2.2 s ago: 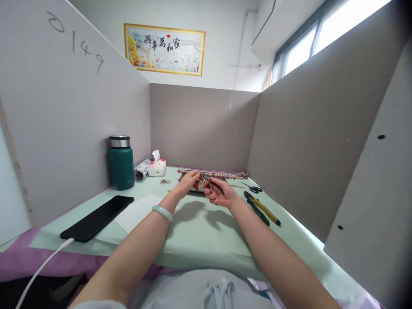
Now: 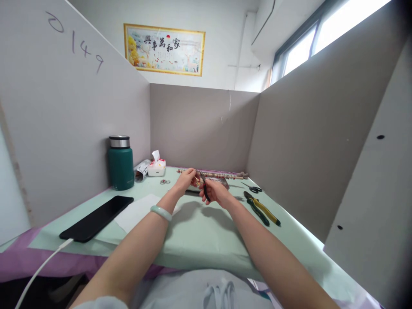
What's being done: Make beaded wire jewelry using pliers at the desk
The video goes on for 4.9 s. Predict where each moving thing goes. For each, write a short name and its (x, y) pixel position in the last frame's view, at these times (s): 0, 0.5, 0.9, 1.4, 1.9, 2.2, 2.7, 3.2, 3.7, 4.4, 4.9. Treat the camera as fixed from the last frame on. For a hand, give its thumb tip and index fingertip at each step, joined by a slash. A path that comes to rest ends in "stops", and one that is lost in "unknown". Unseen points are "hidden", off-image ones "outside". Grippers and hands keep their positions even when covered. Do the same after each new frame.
left hand: (197, 172)/(198, 176) (198, 173)/(197, 177) (199, 174)/(198, 178) (198, 173)/(191, 178) (197, 175)/(189, 179) (199, 173)/(195, 176) (200, 171)/(197, 175) (201, 173)/(199, 176) (201, 172)/(201, 178) (198, 174)/(199, 180) (198, 172)/(199, 175)

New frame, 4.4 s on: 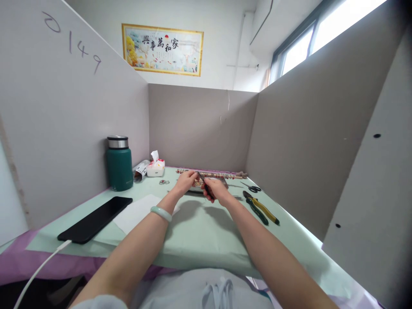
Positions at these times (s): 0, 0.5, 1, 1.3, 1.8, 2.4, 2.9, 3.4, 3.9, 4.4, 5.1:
small black-handled pliers: (205, 185) (204, 188) (204, 187) (203, 189) (202, 191) (202, 189) (202, 195) (202, 194) (202, 194) (203, 191) (201, 194)
left hand: (197, 175)/(198, 180) (198, 172)/(198, 175) (197, 172)/(197, 176) (197, 172)/(196, 174) (196, 175)/(196, 177) (195, 175)/(195, 173) (197, 179)/(200, 174) (198, 179)/(202, 170) (202, 179)/(206, 171) (204, 176)/(207, 175) (207, 172)/(204, 189)

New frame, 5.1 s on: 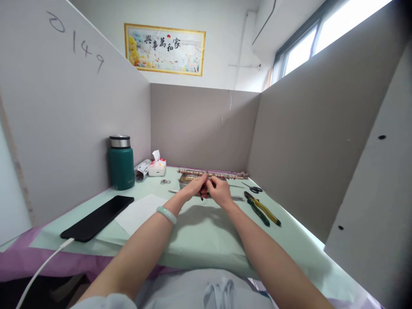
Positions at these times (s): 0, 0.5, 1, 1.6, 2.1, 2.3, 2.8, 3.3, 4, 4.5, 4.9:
left hand: (209, 172)/(205, 189) (209, 177)/(208, 179) (207, 177)/(205, 176) (202, 173)/(199, 174) (200, 174)/(197, 175) (200, 174)/(197, 175) (203, 177)/(202, 175) (203, 174)/(203, 175) (206, 181)/(205, 176) (208, 179)/(208, 175) (211, 182)/(208, 185)
right hand: (207, 180)/(207, 187) (206, 182)/(210, 191) (205, 185)/(207, 190) (205, 185)/(202, 192) (202, 192)/(202, 195) (202, 188)/(202, 192) (203, 186)/(204, 192) (203, 184)/(203, 190) (203, 189)/(202, 194) (205, 182)/(205, 189) (206, 182)/(206, 190)

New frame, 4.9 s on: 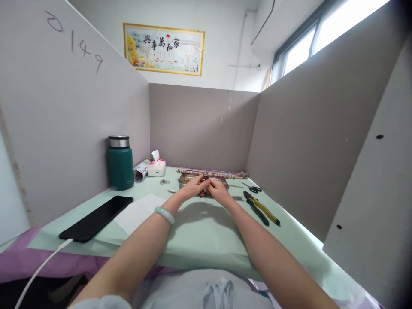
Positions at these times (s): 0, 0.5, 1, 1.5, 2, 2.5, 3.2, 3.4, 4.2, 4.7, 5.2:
small black-handled pliers: (203, 192) (202, 192) (208, 188) (207, 189) (208, 188) (205, 197) (207, 197) (208, 198) (208, 199) (206, 198) (202, 201)
beaded wire jewelry piece: (206, 181) (207, 180) (206, 182) (201, 180) (200, 181) (200, 182) (199, 183) (199, 183) (199, 183) (196, 180) (196, 180)
left hand: (210, 181)/(207, 185) (210, 181)/(207, 183) (207, 182)/(207, 178) (203, 176)/(201, 173) (198, 173)/(196, 172) (202, 177)/(200, 174) (199, 180)/(202, 179) (199, 180)/(203, 179) (199, 180)/(203, 179) (198, 175)/(198, 174) (199, 176)/(196, 174)
right hand: (205, 182)/(205, 190) (205, 182)/(207, 190) (207, 186)/(206, 189) (205, 192)/(207, 197) (205, 183)/(204, 191) (202, 184)/(201, 197) (203, 186)/(203, 198) (203, 186)/(204, 198) (202, 187)/(204, 199) (203, 186)/(201, 198) (203, 193)/(205, 201)

